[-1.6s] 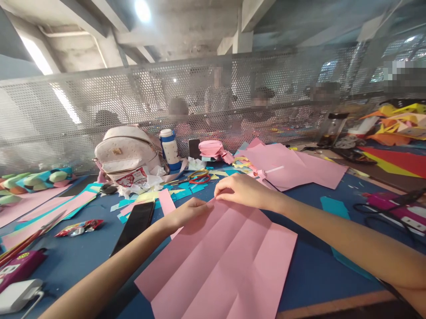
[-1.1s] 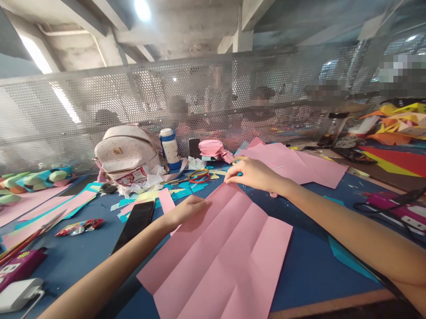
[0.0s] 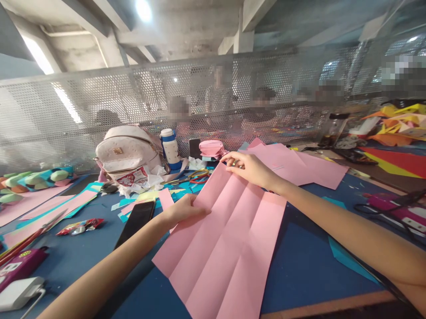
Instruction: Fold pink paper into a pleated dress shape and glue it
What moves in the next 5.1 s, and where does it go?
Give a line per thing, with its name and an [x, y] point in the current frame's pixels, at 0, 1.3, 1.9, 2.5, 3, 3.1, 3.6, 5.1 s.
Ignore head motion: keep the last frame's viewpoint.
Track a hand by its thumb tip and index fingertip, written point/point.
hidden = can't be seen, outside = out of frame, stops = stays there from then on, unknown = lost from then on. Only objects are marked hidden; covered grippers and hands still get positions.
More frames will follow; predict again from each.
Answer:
creased pink paper sheet: [225, 237] [216, 207] [224, 244] [236, 235] [240, 243] [240, 243] [240, 244] [234, 224]
left hand: [213, 211]/[207, 214] [200, 196]/[199, 197] [212, 201]/[203, 212] [203, 203]/[201, 197] [212, 209]/[203, 210] [212, 205]/[204, 205] [211, 198]/[203, 208] [197, 218]/[194, 196]
right hand: [227, 168]/[221, 162] [232, 171]/[228, 164] [226, 216]/[215, 202] [234, 208]/[230, 203] [238, 197]/[230, 189] [236, 200]/[228, 191] [226, 201]/[226, 194] [254, 208]/[261, 212]

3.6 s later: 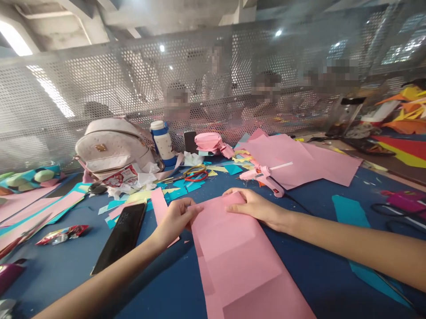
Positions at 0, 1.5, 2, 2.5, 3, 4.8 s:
creased pink paper sheet: [240, 261] [233, 236] [222, 230] [225, 231] [225, 224] [216, 209]
left hand: [206, 204]/[196, 215] [188, 232]/[184, 202] [202, 265]/[217, 244] [193, 258]/[203, 229] [228, 256]/[247, 249] unknown
right hand: [224, 208]/[224, 197] [257, 214]/[264, 217] [262, 222]/[257, 224] [265, 224]/[274, 238] [246, 215]/[261, 217] [239, 236]/[219, 216]

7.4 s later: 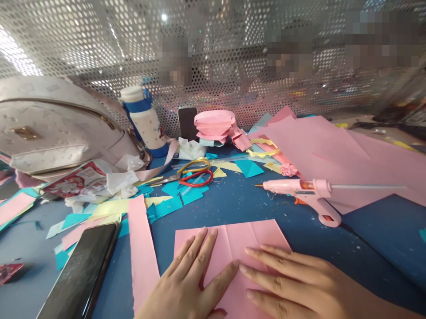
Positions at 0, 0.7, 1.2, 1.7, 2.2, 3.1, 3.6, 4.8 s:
creased pink paper sheet: [232, 266] [233, 266] [231, 275] [232, 303] [230, 309] [243, 301] outside [196, 303]
left hand: [225, 304]/[238, 262] [216, 289]/[237, 267] unknown
right hand: outside/[249, 297] outside/[249, 299] outside/[249, 299] outside outside outside outside outside

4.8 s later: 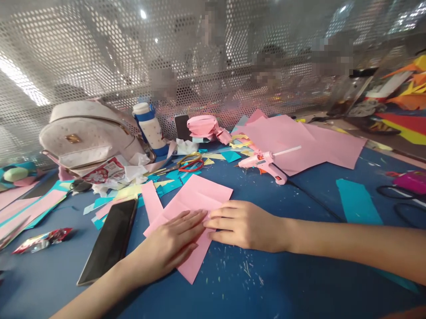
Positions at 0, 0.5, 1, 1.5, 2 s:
creased pink paper sheet: [193, 217] [188, 216] [192, 234] [191, 234] [251, 260]
left hand: [195, 247]/[214, 224] [176, 262]/[195, 247] [181, 224]/[187, 219] [178, 224]/[180, 244] [198, 240]/[202, 212]
right hand: [217, 234]/[212, 235] [216, 228]/[206, 227] [214, 227]/[215, 225] [217, 228]/[215, 221] [234, 218]/[223, 217]

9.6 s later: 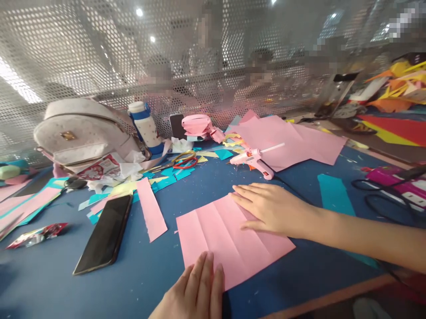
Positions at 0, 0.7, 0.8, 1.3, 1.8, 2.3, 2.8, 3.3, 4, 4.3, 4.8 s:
creased pink paper sheet: [228, 237] [213, 232] [214, 231] [205, 213] [210, 212] [207, 207] [206, 205] [206, 206] stops
left hand: [210, 289]/[220, 269] [165, 302]/[194, 261] [165, 293]/[191, 258] [166, 261]/[190, 235] [186, 242]/[193, 237] [189, 232]/[189, 241] [183, 221]/[188, 226] [185, 219]/[183, 230] [185, 218]/[181, 231] [183, 222]/[181, 230] [180, 227]/[179, 234]
right hand: [239, 227]/[231, 199] [276, 238]/[253, 231] [281, 237]/[257, 229] [247, 235]/[235, 228] [238, 228]/[240, 229] [236, 223]/[244, 228] [234, 210]/[245, 218] [235, 215]/[246, 221] [237, 218]/[247, 222] [236, 217]/[246, 222] [234, 213]/[244, 219]

